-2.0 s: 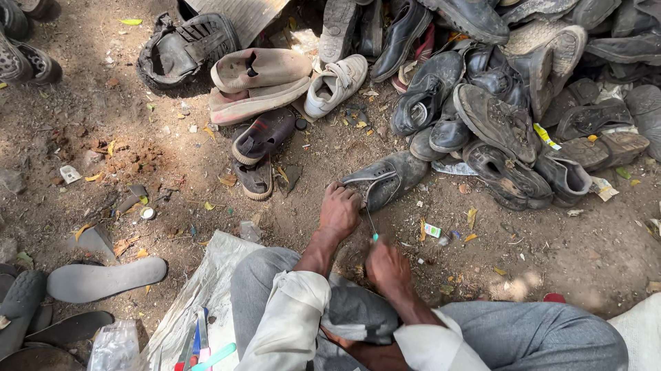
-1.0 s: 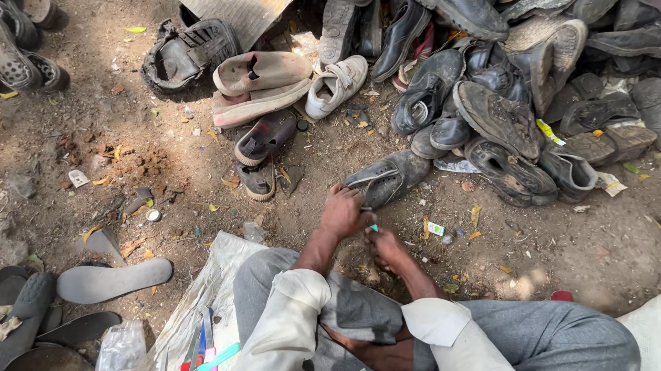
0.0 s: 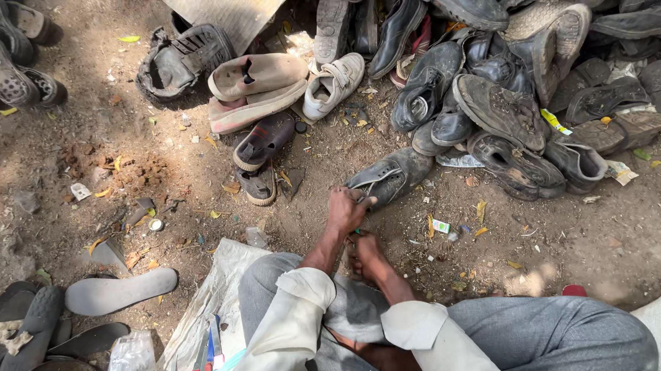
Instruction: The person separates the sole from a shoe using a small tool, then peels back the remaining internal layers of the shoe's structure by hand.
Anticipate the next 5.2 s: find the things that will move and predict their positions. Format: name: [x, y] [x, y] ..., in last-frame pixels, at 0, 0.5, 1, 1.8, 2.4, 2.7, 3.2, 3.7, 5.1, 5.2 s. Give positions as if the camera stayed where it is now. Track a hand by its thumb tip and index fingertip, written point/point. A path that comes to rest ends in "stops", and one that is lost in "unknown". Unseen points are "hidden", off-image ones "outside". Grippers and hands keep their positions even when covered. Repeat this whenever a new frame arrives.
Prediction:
dusty black leather shoe (upper): [388, 179] [387, 180] [372, 179] [357, 162] [357, 162] [357, 153] [348, 160] [345, 157] [323, 166] [323, 167]
knife with teal handle: [358, 233] [368, 241] [384, 237] [382, 238] [369, 233] [367, 239] [375, 226] [372, 225] [371, 215] [369, 210]
left hand: [374, 198]/[365, 201] [381, 221]/[371, 219] [380, 225]/[375, 221] [386, 207]/[381, 202] [384, 201]/[378, 202] [385, 192]/[380, 193] [386, 187]/[385, 188] [383, 181]/[384, 182] [369, 186]/[368, 184] [369, 184]/[369, 181]
right hand: [352, 237]/[348, 245] [366, 249]/[358, 252] [379, 242]/[373, 250] [380, 245]/[382, 261] [363, 236]/[362, 256] [359, 249]/[357, 264] [369, 227]/[366, 239] [366, 235]/[361, 248] [367, 223]/[366, 236] [364, 214]/[362, 228]

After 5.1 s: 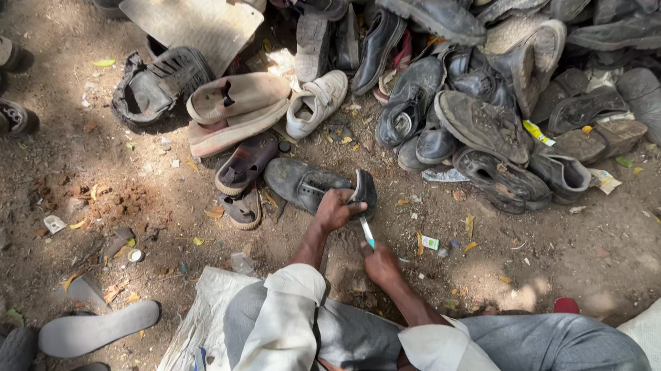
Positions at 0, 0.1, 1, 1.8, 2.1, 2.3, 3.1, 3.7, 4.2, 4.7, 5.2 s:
dusty black leather shoe (upper): [317, 188] [317, 189] [319, 191] [352, 222] [345, 219] [346, 222] [348, 218] [352, 216] [350, 211] [351, 217] [360, 202]
knife with teal handle: [368, 235] [365, 230] [366, 236] [400, 230] [389, 223] [384, 240] [376, 249] [379, 230] [373, 231] [370, 268] [381, 245]
left hand: [365, 206]/[364, 204] [364, 205]/[365, 201] [371, 199]/[363, 195] [390, 224]/[383, 210] [377, 211]/[371, 207] [374, 205]/[369, 203] [369, 202]/[365, 200] [367, 198]/[361, 197] [364, 195]/[358, 195] [368, 199]/[355, 198] [372, 220]/[341, 194]
right hand: [364, 243]/[364, 256] [360, 235]/[359, 248] [362, 244]/[360, 256] [399, 235]/[398, 248] [389, 230]/[387, 245] [384, 248]/[381, 258] [370, 261]/[367, 275] [376, 240]/[375, 252] [371, 241]/[367, 255] [371, 277]/[373, 290] [379, 247]/[377, 259]

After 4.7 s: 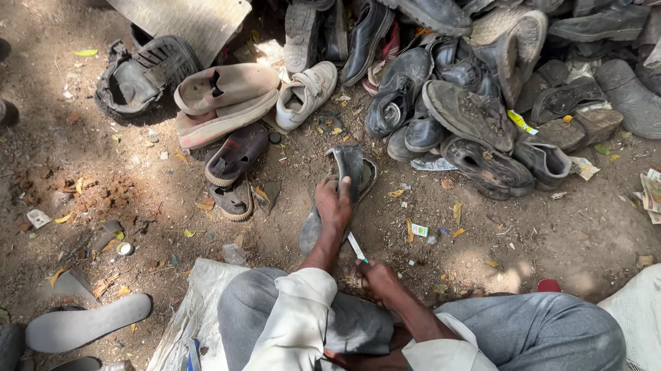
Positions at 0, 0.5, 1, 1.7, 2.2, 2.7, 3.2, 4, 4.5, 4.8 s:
dusty black leather shoe (upper): [338, 200] [346, 185] [346, 190] [342, 185] [339, 188] [341, 195] [339, 198] [332, 194] [320, 202] [316, 228]
knife with teal handle: [357, 250] [368, 227] [368, 252] [359, 262] [356, 293] [371, 245] [390, 239] [368, 263] [380, 237] [389, 225]
left hand: [353, 181]/[341, 182] [358, 202]/[327, 178] [357, 202]/[328, 178] [348, 196]/[326, 181] [344, 193]/[324, 185] [361, 203]/[329, 197] [390, 228]/[378, 198] [389, 202]/[367, 192] [373, 183]/[351, 186] [377, 206]/[355, 195]
right hand: [359, 259]/[360, 271] [366, 229]/[365, 241] [364, 252]/[367, 267] [353, 266]/[354, 281] [355, 285]/[347, 293] [365, 246]/[370, 254] [382, 242]/[391, 252] [364, 266]/[368, 277] [377, 243]/[384, 253] [390, 233]/[400, 245]

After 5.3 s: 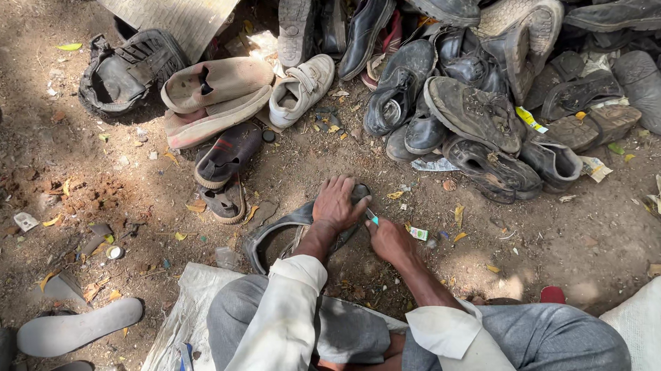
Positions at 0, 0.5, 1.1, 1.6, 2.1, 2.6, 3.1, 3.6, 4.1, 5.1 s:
dusty black leather shoe (upper): [308, 225] [308, 222] [308, 221] [311, 223] [311, 229] [313, 215] [321, 213] [316, 207] [177, 228] hidden
knife with teal handle: [373, 217] [371, 239] [351, 248] [344, 254] [346, 289] [351, 246] [346, 288] [397, 267] [395, 251] [387, 243]
left hand: [370, 200]/[356, 183] [365, 192]/[352, 181] [362, 186]/[349, 180] [362, 185]/[349, 181] [358, 181]/[346, 179] [362, 200]/[323, 161] [366, 209]/[336, 161] [337, 194]/[325, 158] [165, 226]/[146, 200] [315, 241]/[311, 242]
right hand: [369, 224]/[378, 236] [370, 250]/[377, 266] [351, 260]/[357, 278] [335, 257]/[340, 269] [341, 287]/[340, 298] [347, 253]/[359, 264] [345, 289]/[351, 298] [406, 282]/[416, 286] [403, 267]/[414, 272] [398, 253]/[401, 244]

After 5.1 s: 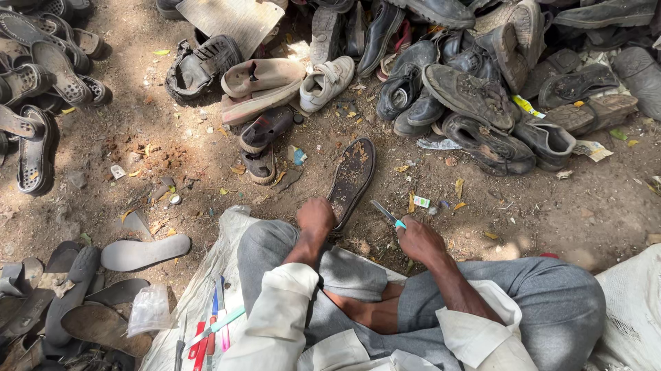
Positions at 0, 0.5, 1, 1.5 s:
knife with teal handle: [391, 217] [383, 216] [378, 213] [384, 212]
thin brown insole: [351, 182] [319, 155] hidden hidden
left hand: [327, 210]/[323, 213] [296, 177]/[297, 181] [78, 275]/[53, 283] [345, 205]/[326, 187]
right hand: [400, 226]/[405, 221] [395, 227]/[399, 227] [387, 224]/[392, 228] [390, 223]/[396, 218]

